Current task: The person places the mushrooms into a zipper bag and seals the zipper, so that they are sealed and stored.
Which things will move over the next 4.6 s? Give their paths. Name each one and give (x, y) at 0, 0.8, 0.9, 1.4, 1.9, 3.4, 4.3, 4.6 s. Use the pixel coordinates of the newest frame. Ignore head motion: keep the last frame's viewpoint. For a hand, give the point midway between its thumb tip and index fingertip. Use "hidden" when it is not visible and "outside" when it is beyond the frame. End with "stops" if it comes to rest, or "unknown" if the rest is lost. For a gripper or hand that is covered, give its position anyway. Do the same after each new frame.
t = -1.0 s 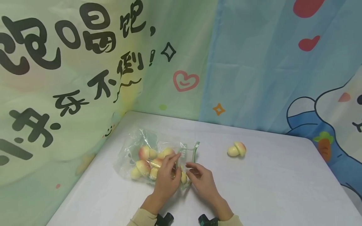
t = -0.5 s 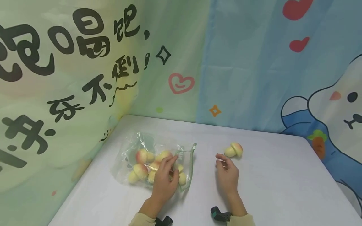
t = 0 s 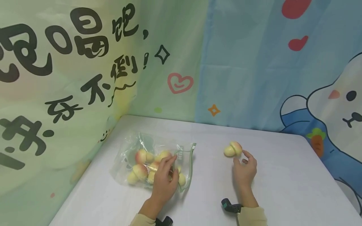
yellow toy mushroom with reddish cap: (233, 149) (233, 148) (232, 148) (227, 147) (226, 148) (186, 173) (179, 173) (179, 173)
right hand: (241, 153) (237, 146) (235, 147) (230, 145) (229, 147) (189, 172) (180, 171) (190, 166)

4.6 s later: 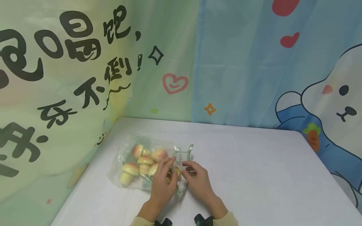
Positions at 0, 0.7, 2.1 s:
left hand: (180, 163) (189, 170) (191, 142)
right hand: (187, 166) (199, 145) (192, 148)

